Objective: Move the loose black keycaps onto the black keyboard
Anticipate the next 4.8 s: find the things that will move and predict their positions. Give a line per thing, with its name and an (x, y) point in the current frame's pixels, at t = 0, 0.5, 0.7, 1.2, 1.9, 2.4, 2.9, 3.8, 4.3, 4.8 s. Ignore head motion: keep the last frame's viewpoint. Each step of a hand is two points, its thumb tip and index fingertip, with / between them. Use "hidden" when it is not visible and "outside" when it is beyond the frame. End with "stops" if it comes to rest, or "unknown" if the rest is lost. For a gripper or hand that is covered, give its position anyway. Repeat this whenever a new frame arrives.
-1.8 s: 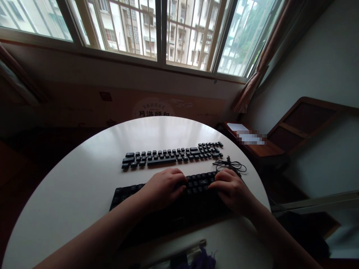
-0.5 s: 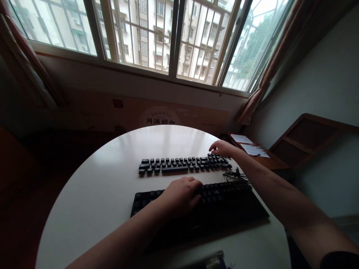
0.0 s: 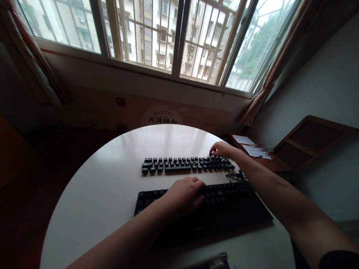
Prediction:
black keycap: (211, 154) (207, 151) (206, 152) (228, 186) (232, 195) (231, 194) (233, 193) hidden hidden hidden
right hand: (211, 154)/(211, 152) (207, 152)/(206, 149) (205, 150)/(205, 147) (231, 187)/(227, 184) (236, 199)/(230, 196) (237, 202)/(229, 198) (256, 216)/(231, 198) (232, 170)/(226, 168) (219, 154)/(216, 153) (217, 154)/(215, 153)

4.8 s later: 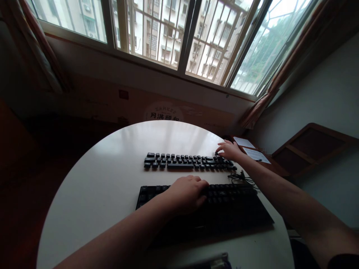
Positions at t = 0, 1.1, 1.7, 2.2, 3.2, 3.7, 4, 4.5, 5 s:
black keycap: (217, 155) (241, 188) (238, 185) (239, 185) (239, 191) (237, 190) (238, 190) (237, 194) (241, 197)
left hand: (206, 200)/(210, 188) (196, 182)/(194, 178) (182, 175)/(172, 180) (183, 179)/(173, 182) stops
right hand: (220, 154)/(217, 153) (247, 199)/(243, 194) (243, 202)/(242, 198) (242, 198)/(242, 195) (246, 200)/(236, 197) (253, 212)/(236, 192) (252, 209)/(237, 192) (242, 199)/(236, 193) (245, 201)/(243, 195)

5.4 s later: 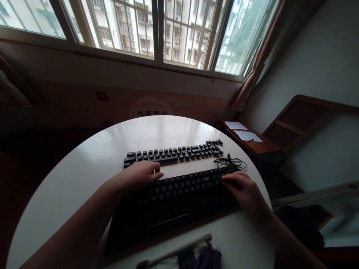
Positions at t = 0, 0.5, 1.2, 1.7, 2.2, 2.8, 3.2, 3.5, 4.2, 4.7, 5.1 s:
right hand: (227, 182)/(223, 179) (227, 183)/(222, 182) (227, 182)/(225, 175) (224, 184)/(221, 179) (223, 191)/(219, 182) (226, 189)/(223, 178) (225, 187)/(222, 186) (218, 148)/(217, 150) (211, 139)/(206, 137) (212, 141)/(206, 142) (211, 140)/(204, 139)

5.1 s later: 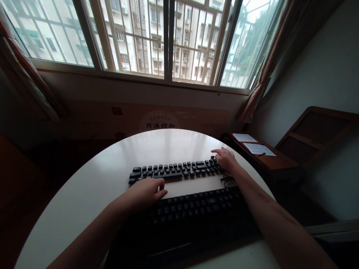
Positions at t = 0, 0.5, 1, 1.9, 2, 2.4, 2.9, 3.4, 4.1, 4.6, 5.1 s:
black keycap: (213, 158) (213, 158) (213, 158) (211, 158) (211, 158) (214, 152) (234, 142) (239, 197) (233, 201) (236, 202) (237, 201)
right hand: (218, 155)/(211, 153) (217, 155)/(211, 159) (217, 155)/(211, 156) (210, 156)/(209, 160) (210, 156)/(209, 161) (215, 152)/(211, 152) (232, 145)/(233, 139) (242, 202)/(237, 194) (236, 204)/(231, 198) (238, 205)/(234, 199) (239, 204)/(236, 199)

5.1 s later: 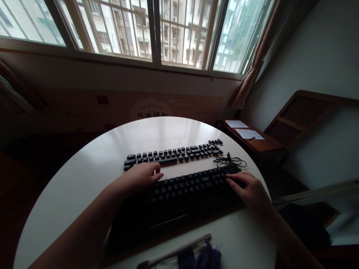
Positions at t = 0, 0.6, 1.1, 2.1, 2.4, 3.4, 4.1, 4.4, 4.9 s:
black keycap: hidden hidden hidden (210, 142) (210, 142) (237, 177) (230, 176) stops
right hand: (229, 180)/(226, 177) (227, 182)/(228, 186) (240, 176)/(230, 177) (223, 139)/(220, 138) (213, 141)/(209, 139) (240, 181)/(233, 177) (236, 179)/(228, 178) (235, 179)/(228, 179) (248, 193)/(226, 175)

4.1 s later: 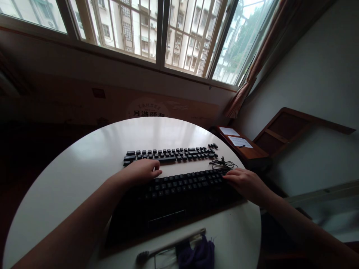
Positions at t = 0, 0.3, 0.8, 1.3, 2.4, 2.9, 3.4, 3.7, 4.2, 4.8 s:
black keycap: (210, 146) (210, 146) (210, 146) (210, 146) (210, 146) (206, 139) (233, 176) (229, 176) stops
right hand: (229, 181)/(222, 179) (228, 180)/(222, 180) (239, 194)/(220, 176) (234, 185)/(227, 173) (212, 145)/(210, 143) (208, 142)/(205, 141) (236, 179)/(230, 175) (233, 178)/(227, 175) stops

